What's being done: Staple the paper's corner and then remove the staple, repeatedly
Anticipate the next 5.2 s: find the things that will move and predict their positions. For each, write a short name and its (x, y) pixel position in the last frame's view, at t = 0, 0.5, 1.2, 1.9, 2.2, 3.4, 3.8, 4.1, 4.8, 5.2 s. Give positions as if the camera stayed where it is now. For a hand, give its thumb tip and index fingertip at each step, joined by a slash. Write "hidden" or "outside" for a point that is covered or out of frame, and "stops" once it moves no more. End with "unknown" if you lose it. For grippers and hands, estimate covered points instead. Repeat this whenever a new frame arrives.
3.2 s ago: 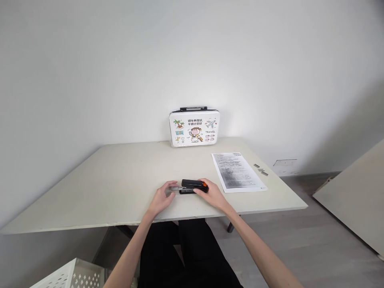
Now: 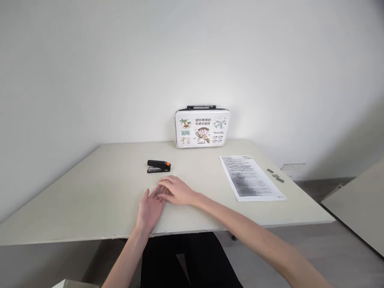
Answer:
silver staple strip: (159, 192) (216, 186) (287, 177) stops
left hand: (152, 189)/(161, 182) (165, 184)/(173, 182) (172, 189)/(175, 186) (174, 190)/(178, 191) stops
right hand: (160, 194)/(158, 185) (171, 194)/(171, 191) (279, 176)/(280, 177) (288, 185)/(285, 184) (284, 186)/(281, 185) (268, 187)/(265, 180) (265, 188)/(261, 180) stops

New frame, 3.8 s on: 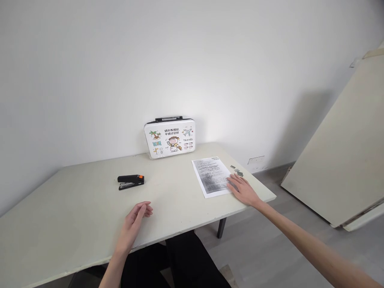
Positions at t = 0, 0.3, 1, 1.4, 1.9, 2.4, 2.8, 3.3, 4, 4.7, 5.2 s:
printed paper: (214, 176) (214, 176) (214, 176) (213, 177) (199, 190) (167, 210) (146, 227) (133, 231) (130, 230) stops
bunch of spare staple strips: (236, 170) (236, 170) (236, 170) (236, 170) (236, 170) (236, 170) (236, 170) (237, 171) (188, 171) (149, 183) (149, 184)
left hand: (146, 205)/(151, 207) (146, 205)/(151, 207) (146, 205)/(151, 207) (146, 206)/(151, 207) (148, 207)/(152, 208) (158, 213)/(158, 204) (140, 232)/(142, 214) (111, 228)/(113, 211) (117, 234)/(119, 215) (116, 234)/(119, 216) (114, 231)/(117, 215)
right hand: (229, 186)/(226, 179) (229, 186)/(226, 180) (229, 186)/(226, 180) (229, 186)/(226, 181) (219, 194)/(214, 190) (188, 216)/(184, 209) (209, 209)/(205, 198) (232, 176)/(240, 169) (186, 171)/(185, 169) (149, 171)/(143, 180) (152, 170)/(146, 178)

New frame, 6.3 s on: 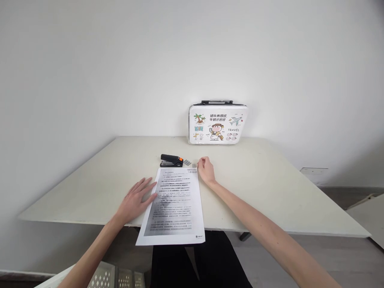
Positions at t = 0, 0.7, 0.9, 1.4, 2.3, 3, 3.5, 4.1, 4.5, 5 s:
black and orange stapler: (172, 161) (172, 161) (172, 161) (172, 161) (173, 162) (214, 188) (243, 202) stops
left hand: (156, 196)/(157, 183) (155, 195)/(156, 183) (155, 196)/(157, 183) (156, 196)/(157, 184) (176, 160)/(176, 157) (211, 186)/(210, 181) (242, 205)/(241, 196) (222, 208)/(219, 189) (229, 209)/(225, 200) (229, 205)/(224, 202)
right hand: (200, 160)/(200, 162) (200, 164)/(200, 161) (198, 165)/(197, 161) (214, 180)/(212, 178) (256, 202)/(251, 203) (255, 200)/(250, 202) (259, 196)/(253, 197) (258, 198)/(252, 201) stops

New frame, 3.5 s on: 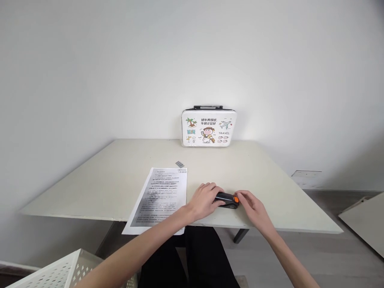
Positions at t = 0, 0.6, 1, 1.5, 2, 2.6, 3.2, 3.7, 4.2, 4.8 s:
silver staple strip: (181, 166) (181, 166) (181, 166) (181, 166) (181, 166) (181, 166) (181, 166) (181, 166) (187, 170) (195, 177)
left hand: (224, 203)/(224, 194) (206, 206)/(205, 188) (211, 206)/(209, 198) (212, 203)/(208, 200) (213, 203)/(208, 201) (214, 204)/(209, 202) (206, 204)/(203, 201) (186, 180)/(185, 177) (185, 164)/(183, 166) (195, 177)/(195, 179)
right hand: (239, 195)/(235, 196) (237, 196)/(234, 199) (237, 196)/(235, 199) (237, 196)/(233, 199) (238, 196)/(232, 198) (237, 196)/(231, 197) (229, 203)/(229, 197) stops

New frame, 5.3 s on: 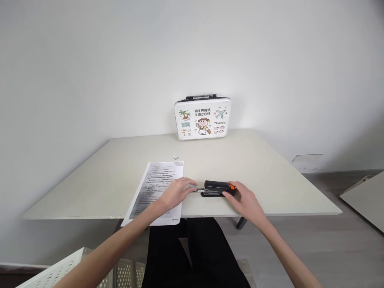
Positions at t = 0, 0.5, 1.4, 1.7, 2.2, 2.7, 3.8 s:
printed paper: (158, 191) (158, 191) (158, 191) (158, 191) (158, 191) (160, 193) (171, 225)
left hand: (196, 187)/(199, 187) (199, 190)/(202, 188) (196, 196)/(197, 196) (209, 196)/(205, 191) (205, 193)/(203, 187) (170, 170)/(169, 164) (190, 181)/(189, 180)

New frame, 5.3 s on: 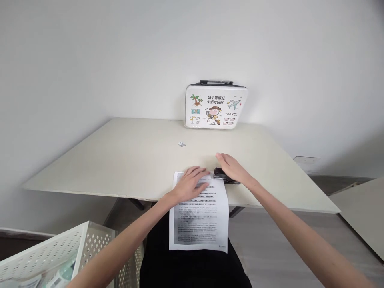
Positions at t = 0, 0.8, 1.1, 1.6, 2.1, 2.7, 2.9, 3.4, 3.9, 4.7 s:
left hand: (208, 185)/(212, 175) (213, 189)/(210, 171) (213, 189)/(210, 171) (213, 190)/(210, 172) (213, 190)/(211, 172) (213, 190)/(211, 172) (213, 190)/(212, 172) (213, 190)/(212, 173) (213, 190)/(211, 172) (203, 183)/(203, 169)
right hand: (217, 154)/(216, 164) (211, 152)/(209, 159) (212, 152)/(209, 158) (211, 152)/(210, 160) (210, 154)/(209, 162) (209, 154)/(209, 162) (209, 154)/(209, 163) (208, 155)/(209, 164) (206, 163)/(207, 163) (221, 162)/(224, 177)

